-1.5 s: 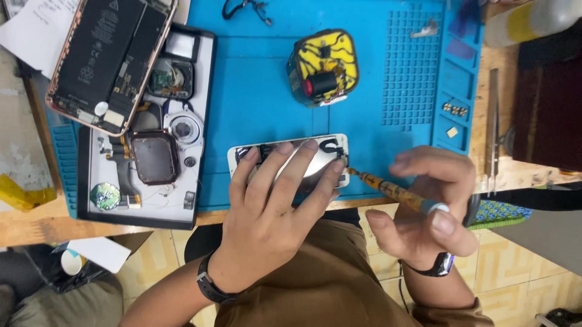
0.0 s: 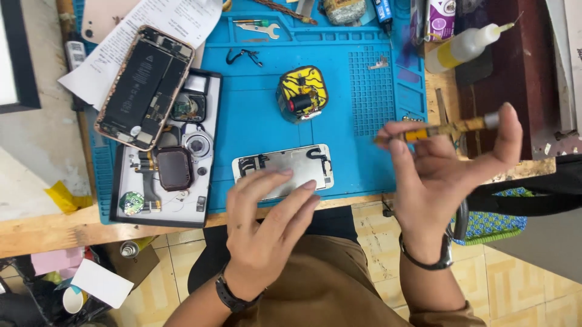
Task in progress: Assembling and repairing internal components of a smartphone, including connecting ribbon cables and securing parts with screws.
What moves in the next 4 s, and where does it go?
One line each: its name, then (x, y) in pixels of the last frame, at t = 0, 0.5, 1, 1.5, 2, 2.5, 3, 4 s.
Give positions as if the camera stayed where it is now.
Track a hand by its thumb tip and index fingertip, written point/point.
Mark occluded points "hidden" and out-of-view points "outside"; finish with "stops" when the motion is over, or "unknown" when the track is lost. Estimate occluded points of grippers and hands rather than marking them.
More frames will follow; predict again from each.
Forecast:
yellow patterned precision screwdriver: (436, 131) (418, 201) (428, 206) (429, 207) (357, 166) (362, 168) (356, 166) (347, 173)
left hand: (317, 198)/(310, 184) (354, 245)/(346, 230) (349, 241)/(345, 234) (346, 233)/(341, 224) (327, 189)/(323, 177) (323, 182)/(319, 170) (321, 183)/(317, 169) (316, 177)/(312, 168)
right hand: (396, 135)/(490, 116) (385, 210)/(479, 166) (388, 214)/(503, 184) (379, 206)/(506, 195) (350, 165)/(374, 157) (342, 168)/(355, 149) (347, 170)/(365, 157) (352, 182)/(359, 174)

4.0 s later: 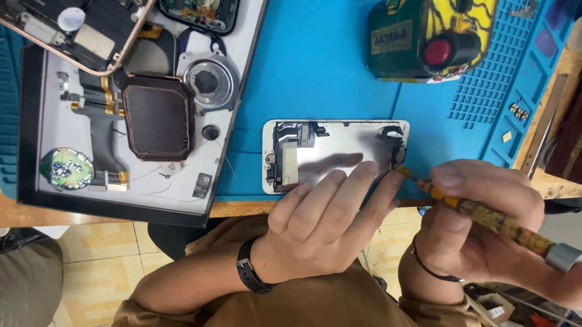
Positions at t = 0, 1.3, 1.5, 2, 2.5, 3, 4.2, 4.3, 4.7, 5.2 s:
yellow patterned precision screwdriver: (482, 214) (482, 202) (485, 205) (483, 204) (486, 200) (494, 195) (515, 239) (519, 244) (535, 275) (581, 268)
left hand: (401, 192)/(398, 175) (394, 189)/(391, 168) (396, 184)/(388, 172) (395, 188)/(391, 169) (396, 191)/(393, 167) (396, 189)/(395, 171) (417, 276)/(424, 266) (415, 272)/(423, 261) (415, 271)/(416, 260) (394, 263)/(405, 242)
right hand: (456, 211)/(579, 265) (446, 187)/(560, 234) (450, 196)/(567, 246) (440, 191)/(559, 233) (449, 185)/(563, 236) (470, 195)/(539, 192) (502, 245)/outside (494, 247)/outside (499, 263)/outside (510, 256)/outside

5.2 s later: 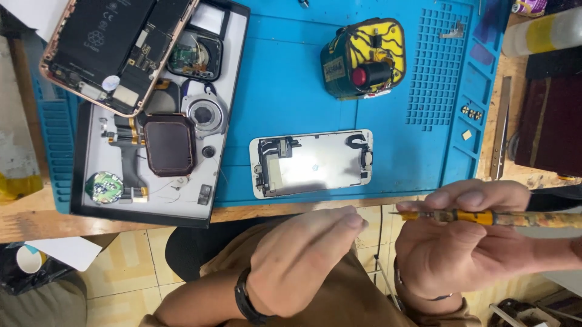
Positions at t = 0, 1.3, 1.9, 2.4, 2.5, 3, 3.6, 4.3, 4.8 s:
yellow patterned precision screwdriver: (491, 218) (416, 181) (410, 185) (410, 186) (410, 184) (421, 182) (426, 205) (566, 102) (511, 220)
left hand: (356, 233)/(361, 214) (319, 179)/(349, 166) (350, 176)/(347, 169) (334, 175)/(348, 166) (331, 175)/(348, 165) (323, 177)/(351, 163) (363, 189)/(366, 178) (369, 202)/(379, 186) (435, 282)/(420, 251)
right hand: (452, 221)/outside (403, 178)/(443, 184) (404, 199)/(411, 172) (417, 197)/(417, 178) (411, 166)/(412, 171) (403, 188)/(463, 204) (380, 182)/(411, 191) (493, 105)/outside (484, 230)/outside

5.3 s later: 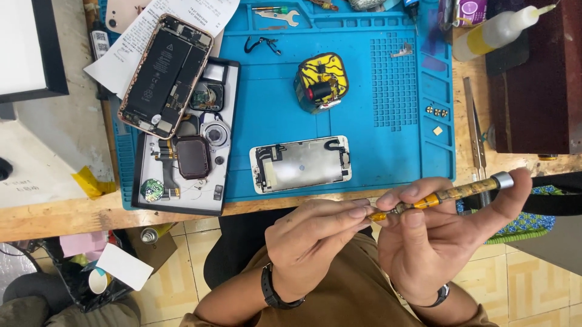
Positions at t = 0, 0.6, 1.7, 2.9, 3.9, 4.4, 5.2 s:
yellow patterned precision screwdriver: (441, 197) (445, 199) (374, 138) (381, 161) (417, 175) (377, 156) (373, 155)
left hand: (366, 224)/(362, 214) (360, 217)/(360, 207) (339, 164)/(336, 152) (337, 161)/(334, 155) (333, 157)/(328, 147) stops
right hand: (413, 211)/(521, 181) (407, 207)/(528, 191) (360, 140)/(385, 119) (359, 157)/(373, 145) (427, 186)/(443, 185) (384, 162)/(385, 143) (385, 159)/(386, 137)

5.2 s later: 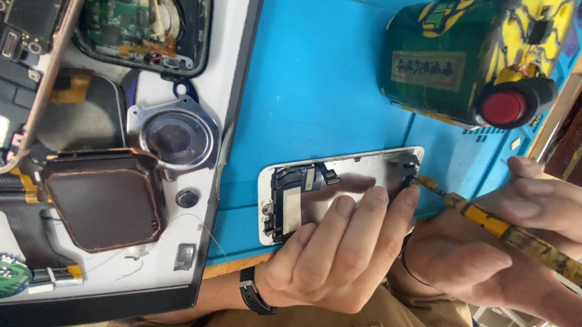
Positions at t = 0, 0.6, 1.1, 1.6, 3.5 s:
yellow patterned precision screwdriver: (502, 230) (509, 234) outside outside hidden
left hand: (418, 209)/(411, 193) (416, 217)/(413, 192) (474, 286)/(476, 257) (468, 280)/(486, 270) (359, 310)/(417, 248)
right hand: (516, 236)/outside (503, 234)/outside unknown

